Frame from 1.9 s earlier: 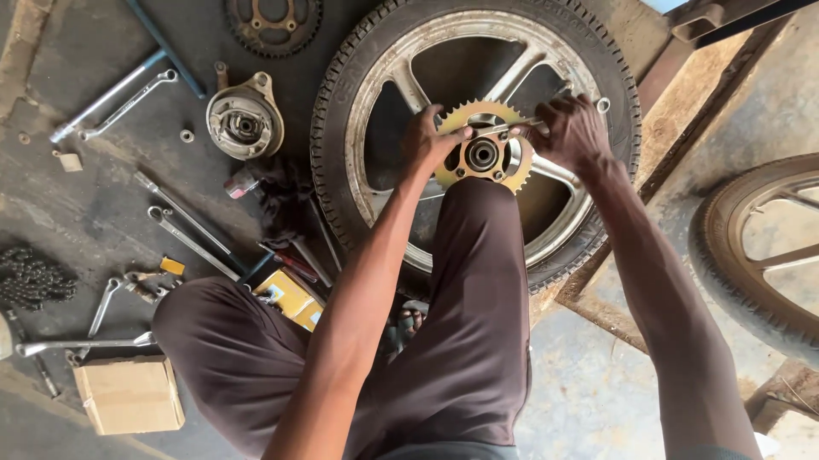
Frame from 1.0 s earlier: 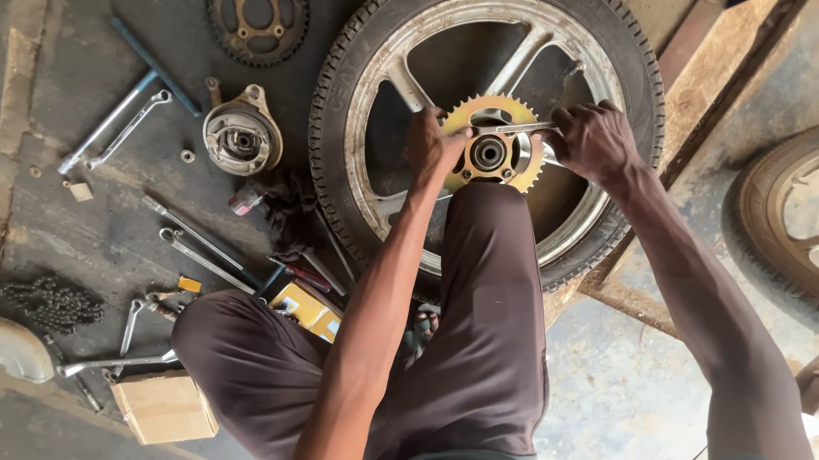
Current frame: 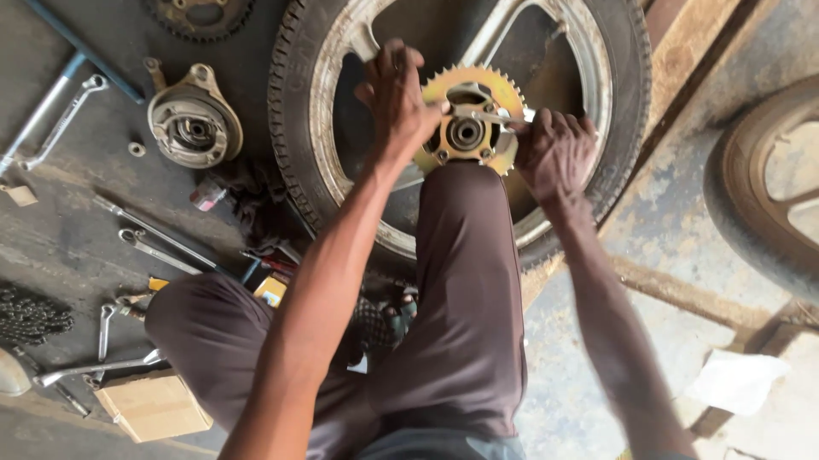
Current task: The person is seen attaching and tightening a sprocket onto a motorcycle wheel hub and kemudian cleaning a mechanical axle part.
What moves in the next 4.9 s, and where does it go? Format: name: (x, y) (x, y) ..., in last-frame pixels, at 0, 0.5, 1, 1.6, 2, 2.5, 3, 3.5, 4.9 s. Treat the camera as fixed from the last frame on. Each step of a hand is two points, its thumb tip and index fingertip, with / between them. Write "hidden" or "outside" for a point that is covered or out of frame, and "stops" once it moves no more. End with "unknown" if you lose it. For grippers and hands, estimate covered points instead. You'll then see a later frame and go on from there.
silver ring spanner: (518, 124) (508, 120) (497, 78) (511, 80) (523, 89) (525, 94) (526, 96) (528, 111) (536, 117)
left hand: (439, 103)/(416, 63) (434, 115)/(393, 78) (431, 108)/(382, 89) (432, 106)/(395, 70) (488, 94)/(495, 77) (480, 108)/(468, 54) (479, 109)/(468, 56) (481, 114)/(475, 59) (484, 139)/(500, 108)
right hand: (523, 118)/(532, 140) (525, 109)/(541, 135) (499, 80)/(537, 67) (507, 80)/(535, 91) (529, 80)/(537, 88) (500, 94)/(543, 99) (500, 97)/(545, 107) (511, 108)/(540, 123) (515, 109)/(549, 130)

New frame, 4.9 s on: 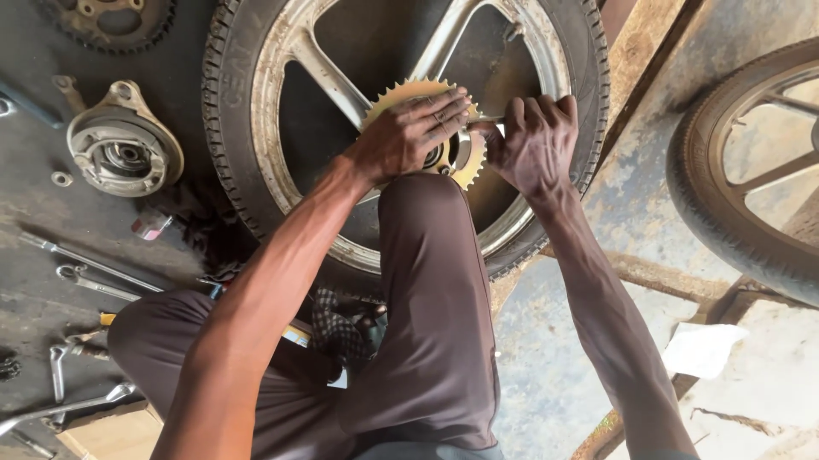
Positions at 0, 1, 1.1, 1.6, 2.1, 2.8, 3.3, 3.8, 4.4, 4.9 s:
silver ring spanner: (502, 120) (500, 140) (497, 135) (524, 125) (527, 122) (531, 129) (518, 138) (515, 159) (509, 151) (505, 135)
left hand: (451, 147)/(464, 114) (430, 130)/(442, 135) (429, 134)/(438, 128) (442, 105)/(455, 106) (446, 94)/(452, 98) (446, 95)/(449, 96) (444, 98)/(449, 95) (449, 105)/(450, 106) (455, 131)/(455, 128) (439, 128)/(419, 84)
right hand: (480, 113)/(516, 133) (478, 142)/(512, 143) (480, 139)/(513, 141) (523, 129)/(557, 147) (535, 125)/(544, 134) (536, 127)/(550, 146) (518, 133)/(541, 164) (511, 159)/(527, 185) (509, 160)/(535, 163) (520, 140)/(539, 139)

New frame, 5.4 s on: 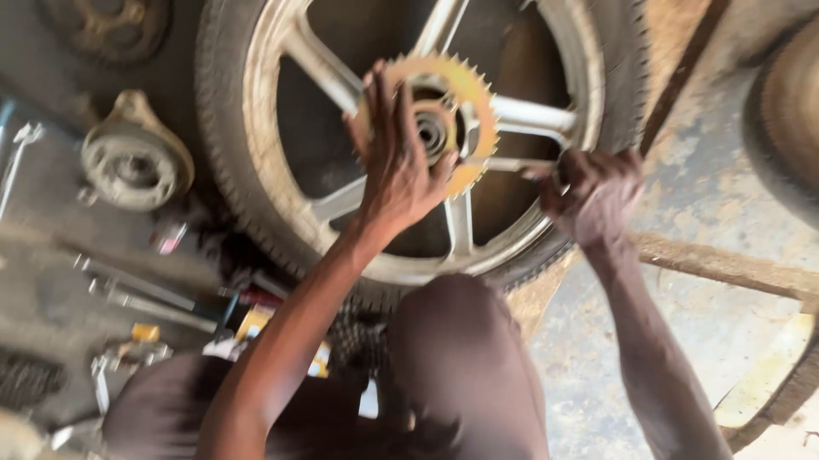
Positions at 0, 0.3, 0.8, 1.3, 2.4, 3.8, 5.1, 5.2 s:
silver ring spanner: (527, 165) (526, 179) (492, 233) (535, 196) (566, 150) (523, 199) (502, 249) (498, 242)
left hand: (458, 150)/(398, 82) (455, 146)/(398, 81) (434, 222)/(375, 162) (463, 204)/(398, 135) (498, 193)/(465, 110) (376, 180)/(311, 132) (430, 192)/(356, 106) (434, 192)/(351, 109)
right hand: (538, 158)/(566, 176) (526, 173)/(554, 205) (495, 240)/(525, 261) (549, 202)/(563, 178) (579, 145)/(601, 150) (539, 208)/(573, 228) (634, 204)/(569, 216) (686, 190)/(597, 203)

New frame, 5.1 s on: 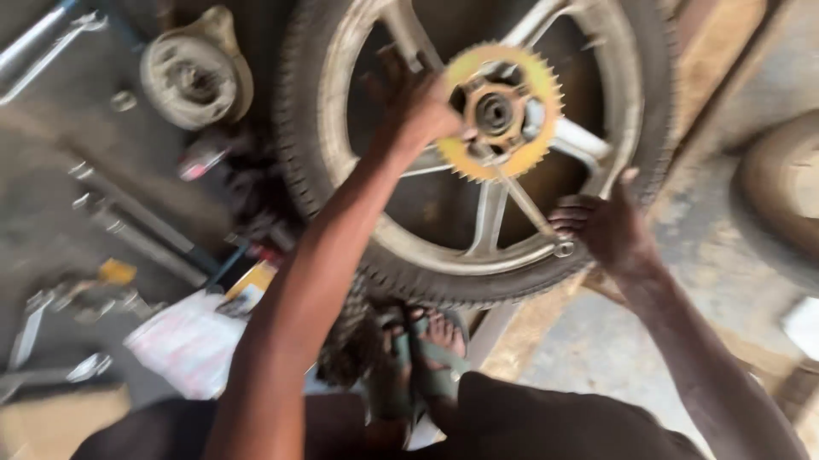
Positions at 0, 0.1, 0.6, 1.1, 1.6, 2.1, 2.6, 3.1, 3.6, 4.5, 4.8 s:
silver ring spanner: (520, 197) (516, 193) (491, 193) (530, 170) (550, 172) (551, 193) (539, 169) (563, 128) (558, 135) (531, 147) (565, 157)
left hand: (467, 132)/(419, 44) (467, 136)/(410, 49) (478, 135)/(434, 54) (509, 112)/(442, 17) (499, 110)/(455, 9) (487, 96)/(476, 14) (498, 99)/(473, 9) (522, 60)/outside (503, 57)/outside (495, 60)/outside (528, 58)/outside
right hand: (631, 171)/(567, 195) (670, 165)/(591, 188) (536, 193)/(498, 223) (547, 199)/(534, 223) (576, 187)/(563, 214) (650, 182)/(598, 196) (568, 205)/(565, 211) (583, 139)/(579, 172) (570, 161)/(560, 180) (610, 138)/(558, 162) (573, 155)/(532, 176)

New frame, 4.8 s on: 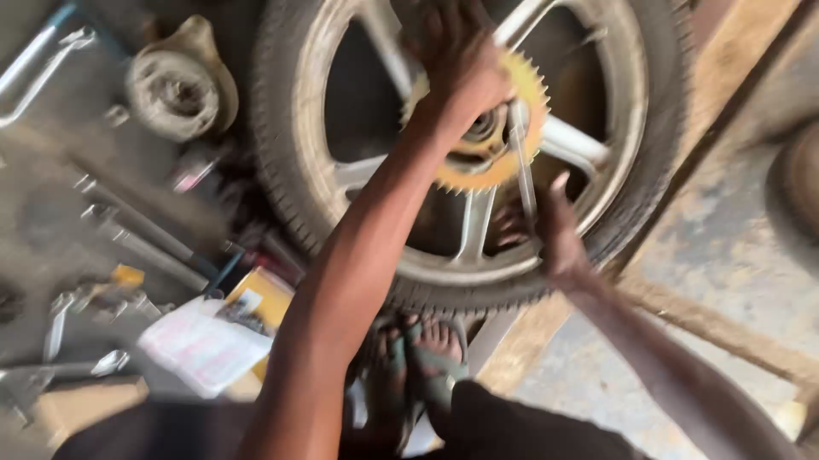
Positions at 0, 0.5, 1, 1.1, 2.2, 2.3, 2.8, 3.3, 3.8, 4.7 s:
silver ring spanner: (526, 179) (483, 164) (479, 150) (468, 160) (439, 171) (437, 172) (436, 187) (439, 158) (419, 174) (417, 189)
left hand: (485, 68)/outside (441, 80)/outside (425, 88)/(348, 9) (426, 87)/(351, 5) unknown
right hand: (532, 179)/(494, 198) (500, 183)/(487, 201) (504, 176)/(495, 197) (496, 185)/(480, 205) (512, 176)/(459, 198) (484, 184)/(439, 203) (498, 198)/(450, 223) (501, 184)/(445, 216) (448, 199)/(419, 226) (452, 233)/(443, 236)

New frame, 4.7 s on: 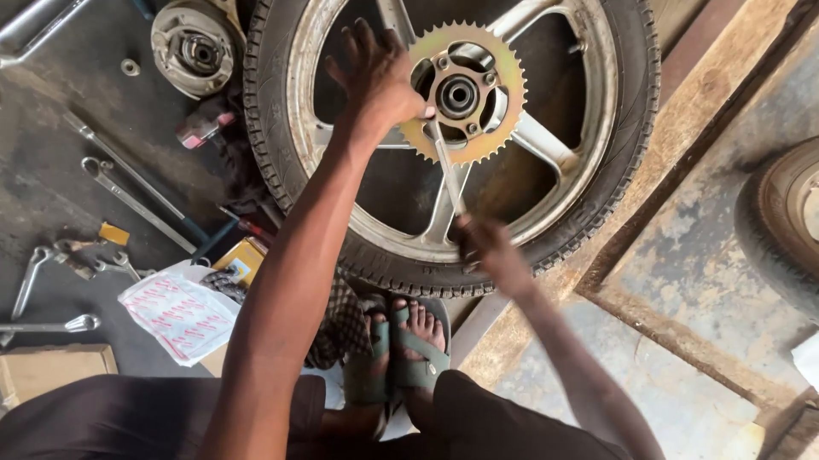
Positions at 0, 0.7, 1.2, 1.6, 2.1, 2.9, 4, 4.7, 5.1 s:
silver ring spanner: (449, 176) (445, 186) (445, 209) (473, 201) (499, 202) (472, 209) (514, 145) (496, 194) (512, 158)
left hand: (427, 108)/(386, 25) (440, 125)/(399, 42) (430, 140)/(406, 66) (470, 131)/(414, 17) (443, 105)/(419, 20) (446, 119)/(430, 40) (472, 84)/outside (442, 68)/outside (459, 80)/outside
right hand: (474, 222)/(466, 224) (485, 228)/(444, 228) (460, 234)/(412, 245) (476, 227)/(460, 246) (520, 220)/(500, 239) (518, 225)/(477, 230) (538, 176)/(525, 191) (543, 169)/(504, 197) (567, 171)/(517, 197)

